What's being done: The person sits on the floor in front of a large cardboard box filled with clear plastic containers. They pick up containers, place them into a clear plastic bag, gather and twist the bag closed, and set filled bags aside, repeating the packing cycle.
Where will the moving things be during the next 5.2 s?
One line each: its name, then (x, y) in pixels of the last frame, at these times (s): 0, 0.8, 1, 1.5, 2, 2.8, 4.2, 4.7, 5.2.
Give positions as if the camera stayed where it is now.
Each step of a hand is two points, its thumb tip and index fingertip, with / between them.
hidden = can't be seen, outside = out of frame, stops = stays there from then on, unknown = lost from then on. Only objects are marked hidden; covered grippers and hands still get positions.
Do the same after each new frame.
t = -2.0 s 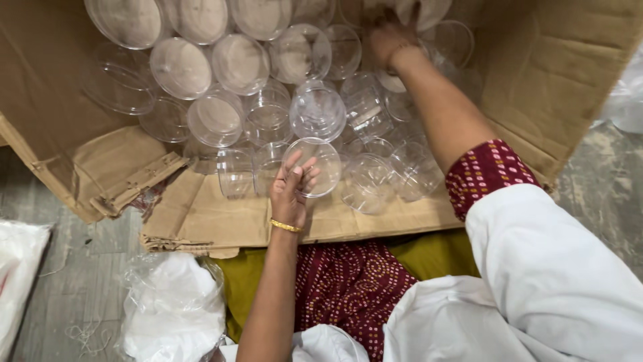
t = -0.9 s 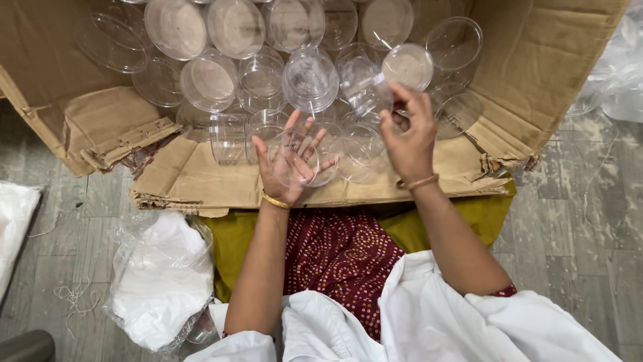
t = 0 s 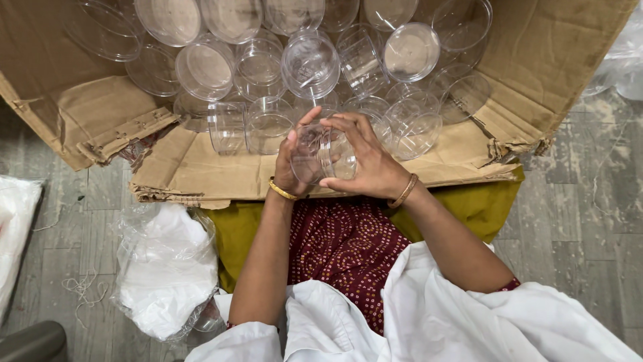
clear round plastic container: (323, 153) (310, 134) (308, 147) (304, 138) stops
wrapped pack of plastic bags: (167, 269) (167, 269) (167, 269) (167, 269) (200, 267) (289, 188) (247, 169) (223, 161) (227, 290)
thin stack of whitish plastic bags: hidden hidden hidden hidden hidden hidden hidden (338, 179) (340, 195)
left hand: (290, 132)/(316, 109) (250, 124)/(264, 110) (277, 123)/(282, 115) (235, 140)/(228, 118) (191, 256)/(183, 260) (336, 198)/(301, 159) (301, 135)/(293, 111) (319, 158)/(295, 135) (271, 216)/(245, 184)
right hand: (324, 187)/(324, 120) (317, 175)/(301, 122) (328, 163)/(331, 120) (422, 122)/(430, 108) (435, 124)/(439, 114) (424, 117)/(428, 99) (337, 157)/(334, 135) (371, 151)/(364, 139) (384, 144)/(376, 136)

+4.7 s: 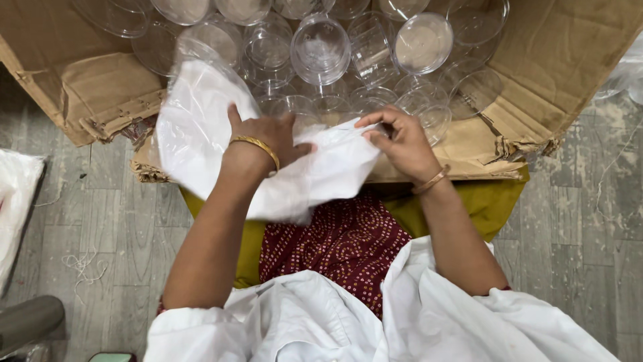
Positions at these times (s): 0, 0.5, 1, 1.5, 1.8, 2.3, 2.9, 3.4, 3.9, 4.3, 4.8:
clear round plastic container: (376, 130) (376, 130) (376, 130) (376, 130) (376, 130) (376, 130) (376, 130) (376, 130) (373, 174) (372, 186) (453, 204)
wrapped pack of plastic bags: (216, 141) (216, 271) (184, 264) stops
thin stack of whitish plastic bags: (332, 166) (333, 181) (329, 175) (331, 168) (336, 172) (344, 175) (339, 206) (303, 204) (294, 228) (287, 227) (316, 196)
clear plastic bag: hidden hidden hidden hidden hidden hidden (416, 176) (393, 161) (398, 196) (388, 193) (491, 200)
left hand: (314, 144)/(291, 119) (263, 199)/(238, 166) (325, 130)/(329, 118) (334, 122)/(330, 90) (342, 115)/(346, 108) (346, 111)/(334, 112) (334, 141)/(333, 158) (344, 128)/(343, 112) (340, 151)/(344, 150) (325, 156)/(330, 143) (362, 126)/(362, 114)
right hand: (366, 139)/(360, 127) (379, 133)/(372, 124) (370, 136)/(372, 89) (370, 129)/(372, 130) (377, 126)/(376, 123) (395, 120)/(387, 115) (422, 152)/(413, 163) (414, 131)/(411, 125) (405, 148)/(398, 152) (397, 138)/(378, 144) (502, 153)/(491, 152)

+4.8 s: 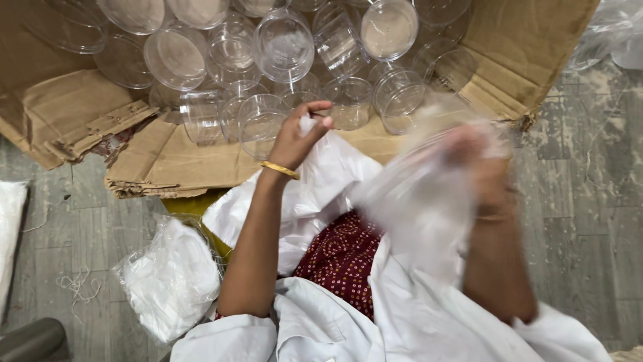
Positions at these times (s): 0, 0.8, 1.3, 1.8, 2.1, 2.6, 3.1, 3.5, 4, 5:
clear round plastic container: (264, 125) (264, 125) (264, 125) (264, 125) (283, 140) (308, 161) (307, 207) (495, 123) (593, 81) hidden
thin stack of whitish plastic bags: (291, 196) (301, 189) (299, 192) (292, 200) (249, 203) (257, 225) (225, 219) (256, 185) (288, 198) (332, 185)
clear plastic bag: (427, 191) (589, 83) stops
clear plastic bag: hidden hidden hidden (310, 159) (283, 161) (323, 197) (299, 203) (497, 122) (594, 74) (631, 31)
left hand: (329, 122)/(329, 109) (303, 105)/(322, 118) (320, 124)/(316, 124) (253, 121)/(260, 122) (229, 124)/(219, 117) (270, 148)/(278, 141) (279, 123)/(276, 106) (200, 109)/(223, 107) (281, 111)/(294, 114) (364, 116)/(365, 119)
right hand: (472, 135)/(462, 135) (585, 84)/(585, 79) (350, 129)/(348, 126) (361, 124)/(357, 136) (296, 102)/(291, 99) (335, 129)/(329, 128) (296, 160)/(278, 164) (576, 101)/(540, 99) outside/(610, 47) (406, 114)/(397, 113)

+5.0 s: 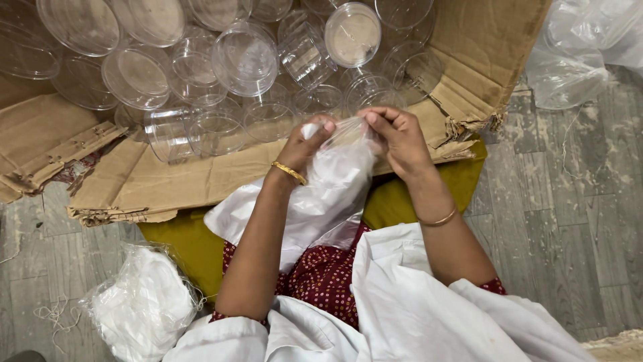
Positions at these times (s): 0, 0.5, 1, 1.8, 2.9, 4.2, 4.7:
clear round plastic container: (371, 100) (385, 102) (365, 156) (439, 196) hidden hidden hidden
clear round plastic container: (414, 76) (414, 76) (414, 76) (414, 76) (414, 76) (389, 103) (393, 166)
thin stack of whitish plastic bags: (306, 196) (319, 185) (306, 205) (346, 184) (353, 180) (345, 178) (335, 205)
clear plastic bag: (352, 141) (387, 119) (360, 181) (439, 196) hidden hidden hidden
clear plastic bag: hidden hidden hidden hidden hidden (372, 134) (382, 185)
left hand: (332, 125)/(335, 126) (353, 99)/(343, 90) (328, 140)/(329, 140) (388, 124)/(389, 108) (357, 110)/(364, 111) (352, 94)/(347, 98) (372, 135)/(377, 130)
right hand: (375, 120)/(367, 119) (410, 82)/(412, 81) (393, 135)/(391, 138) (464, 169)/(437, 168) (382, 124)/(379, 119) (418, 97)/(421, 99) (432, 152)/(431, 151)

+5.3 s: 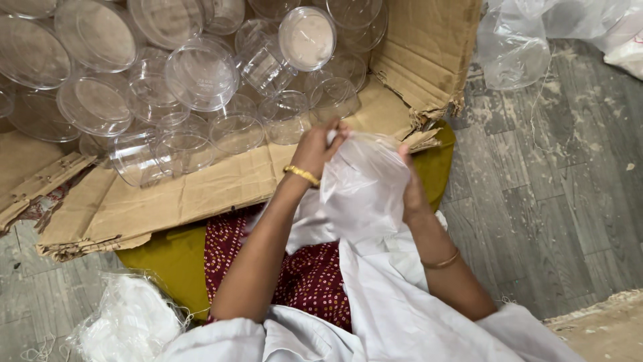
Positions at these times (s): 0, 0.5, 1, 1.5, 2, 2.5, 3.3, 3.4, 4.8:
clear round plastic container: (367, 181) (495, 158) hidden hidden hidden hidden hidden hidden hidden
clear round plastic container: (306, 38) (306, 38) (306, 38) (306, 38) (306, 38) (306, 38) hidden hidden (412, 176)
thin stack of whitish plastic bags: (316, 211) (357, 178) (357, 170) (352, 174) (341, 177) (323, 171) (333, 173) (331, 170) (322, 204)
clear plastic bag: (364, 183) (505, 153) (573, 14) (573, 43) stops
clear plastic bag: hidden hidden hidden hidden (357, 129) (334, 131) (337, 133) (336, 130) (407, 176)
left hand: (346, 134)/(342, 127) (371, 114)/(369, 97) (349, 104)/(357, 109) (354, 103)/(360, 106) (330, 106)/(332, 112) (306, 91)/(298, 91) (308, 98)/(307, 97) (307, 96)/(307, 94) (428, 131)/(413, 137)
right hand: (398, 156)/(372, 154) (552, 113)/(524, 126) outside (374, 118)/(373, 109) (378, 104)/(372, 109) (352, 72)/(355, 70) (363, 93)/(357, 80) (356, 89)/(350, 82) (465, 139)/(416, 117)

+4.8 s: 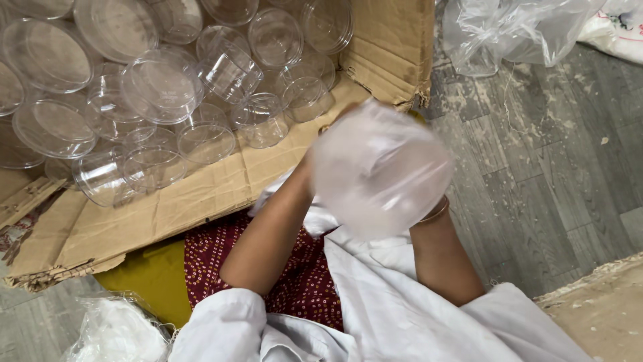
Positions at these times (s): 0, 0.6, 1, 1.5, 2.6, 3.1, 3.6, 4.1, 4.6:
clear round plastic container: (382, 171) (518, 85) (502, 12) hidden hidden hidden hidden hidden hidden
thin stack of whitish plastic bags: (301, 206) (310, 189) (317, 168) (333, 158) (336, 142) (308, 167) (270, 184) (269, 189) (226, 193)
clear plastic bag: (382, 171) (521, 84) (494, 22) hidden hidden hidden hidden hidden hidden
clear plastic bag: hidden hidden hidden hidden hidden hidden hidden (268, 163) (239, 158)
left hand: (399, 123)/(386, 130) (336, 121)/(341, 123) (328, 122)/(335, 124) (332, 121)/(338, 122) (332, 114)/(339, 116) (295, 113)/(304, 122) (215, 127)/(234, 134) (245, 143)/(247, 143) (183, 129)/(202, 133)
right hand: (431, 129)/(383, 110) (543, 98)/(523, 87) (514, 19)/(506, 42) outside outside outside (266, 125)/(259, 108) (276, 144)/(276, 142) (268, 101)/(272, 118)

